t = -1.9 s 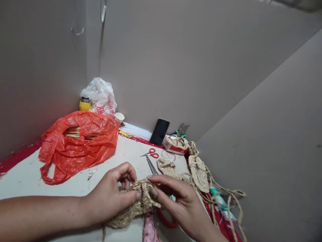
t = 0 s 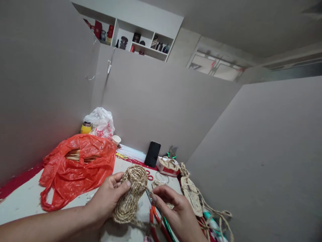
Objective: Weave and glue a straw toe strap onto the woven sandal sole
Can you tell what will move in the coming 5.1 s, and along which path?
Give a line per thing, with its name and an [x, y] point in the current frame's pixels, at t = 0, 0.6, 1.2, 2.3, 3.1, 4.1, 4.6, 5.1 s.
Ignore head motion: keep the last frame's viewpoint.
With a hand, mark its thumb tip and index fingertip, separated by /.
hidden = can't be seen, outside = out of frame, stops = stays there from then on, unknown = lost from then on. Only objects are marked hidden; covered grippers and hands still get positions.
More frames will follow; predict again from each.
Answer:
woven straw sandal sole: [130, 195] [130, 198] [128, 203] [127, 208] [126, 208] [126, 211] [127, 209] [135, 210]
length of twisted straw cord: [141, 224] [137, 241] outside [141, 236] [140, 235] outside outside [102, 227]
left hand: [134, 182]/[136, 177] [135, 183]/[136, 180] [139, 192]/[135, 186] [140, 198]/[140, 201] [139, 199]/[136, 192] [139, 193]/[139, 190] [139, 194]/[138, 192] [126, 198]/[129, 178]
right hand: [152, 195]/[151, 199] [146, 192]/[145, 199] [145, 194]/[143, 196] [142, 196]/[139, 202] [140, 202]/[139, 206] [147, 215]/[139, 200] [143, 195]/[141, 199] [143, 194]/[146, 208]

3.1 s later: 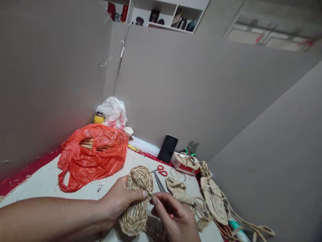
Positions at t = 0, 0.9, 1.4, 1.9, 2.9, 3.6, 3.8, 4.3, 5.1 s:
woven straw sandal sole: [136, 202] [136, 205] [138, 202] [146, 205] [138, 210] [142, 209] [140, 208] [136, 211] [133, 217]
length of twisted straw cord: [151, 233] [107, 239] [107, 239] [112, 216] [114, 221] [112, 215] [111, 213] [110, 214] [109, 222]
left hand: [151, 195]/[148, 186] [151, 189]/[151, 185] [151, 190]/[150, 187] [137, 191]/[141, 171] [142, 184]/[141, 188] [133, 187]/[141, 183] [137, 190]/[138, 191] [143, 179]/[141, 183] [141, 202]/[139, 197]
right hand: [153, 198]/[151, 201] [160, 212]/[152, 196] [156, 191]/[154, 194] [156, 190]/[159, 204] [149, 197]/[152, 210] [154, 196]/[157, 205] [153, 197]/[155, 208] [149, 201]/[152, 212] [146, 201]/[149, 216]

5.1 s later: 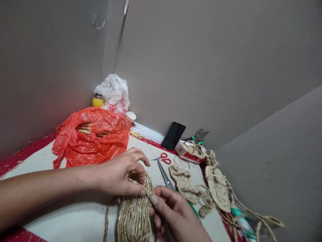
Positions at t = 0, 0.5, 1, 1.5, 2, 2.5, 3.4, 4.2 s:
woven straw sandal sole: [135, 210] [132, 211] [130, 215] [124, 220] [128, 217] [148, 190] [154, 181] [146, 208]
length of twisted straw cord: [107, 215] [108, 217] [108, 218] [106, 219] [106, 219] [108, 204] [115, 201] [104, 223]
left hand: [144, 195]/[142, 190] [143, 193]/[142, 191] [140, 193]/[139, 191] [135, 196]/[137, 196] [140, 194]/[142, 193] [139, 142]/[138, 139] [149, 164]/[147, 166] [125, 198]/[160, 178]
right hand: [150, 193]/[152, 207] [147, 196]/[145, 209] [148, 196]/[150, 205] [142, 207]/[149, 219] [142, 201]/[145, 211] [168, 186]/[166, 188] [177, 180]/[172, 181] [163, 197]/[163, 200]

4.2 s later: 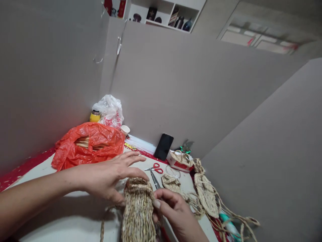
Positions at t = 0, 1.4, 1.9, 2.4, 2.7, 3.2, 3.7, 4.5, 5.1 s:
woven straw sandal sole: [138, 210] [140, 216] [139, 212] [135, 213] [135, 212] [136, 211] [136, 213] [132, 205] [131, 204]
large scissors with orange and green handles: [157, 186] [157, 186] [157, 186] [157, 186] [157, 186] [157, 186] [157, 186] [157, 186] [164, 199]
length of twisted straw cord: [103, 225] [103, 230] [102, 228] [103, 236] [104, 237] [105, 239] [106, 239] [107, 215] [107, 216]
left hand: [120, 202]/[148, 182] [124, 205]/[147, 189] [124, 197]/[150, 181] [137, 196]/[142, 194] [139, 198]/[136, 201] [139, 196]/[139, 202] [141, 195]/[138, 200] [135, 183]/[136, 184] [136, 183]/[133, 183]
right hand: [152, 198]/[153, 203] [150, 201]/[151, 206] [152, 196]/[152, 201] [145, 199]/[144, 207] [145, 202]/[142, 208] [145, 200]/[141, 204] [144, 198]/[140, 203] [153, 186]/[148, 179] [179, 229]/[176, 226]

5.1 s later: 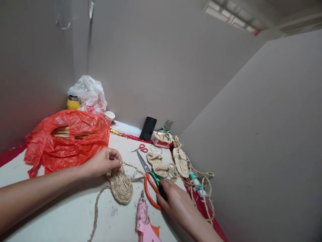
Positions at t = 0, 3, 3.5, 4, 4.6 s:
large scissors with orange and green handles: [149, 173] hidden hidden hidden [157, 177]
left hand: [124, 165]/[121, 165] [125, 161]/[121, 163] [120, 156]/[117, 159] [119, 158]/[117, 160] [119, 161]/[118, 162]

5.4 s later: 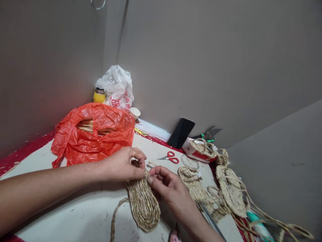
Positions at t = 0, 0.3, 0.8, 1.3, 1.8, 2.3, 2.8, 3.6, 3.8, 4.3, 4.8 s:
woven straw sandal sole: [143, 200] [143, 201] [143, 205] [145, 206] [142, 209] [137, 209] [139, 206] [139, 204] [141, 204] [147, 199] [142, 200]
left hand: [142, 174]/[143, 176] [143, 176]/[144, 176] [142, 180]/[146, 181] [143, 183]/[145, 183] [144, 181]/[143, 180] [144, 177]/[142, 182] [144, 171]/[145, 176] [138, 180]/[147, 169] [141, 177]/[147, 167] [141, 180]/[140, 176] [146, 168]/[152, 166]
right hand: [146, 176]/[150, 176] [146, 178]/[149, 178] [150, 183]/[151, 184] [150, 184]/[153, 184] [149, 183]/[148, 178] [151, 186]/[144, 182] [152, 186]/[149, 189] [149, 183]/[145, 184] [151, 182]/[149, 184] [154, 176]/[153, 176] [154, 180]/[151, 179]

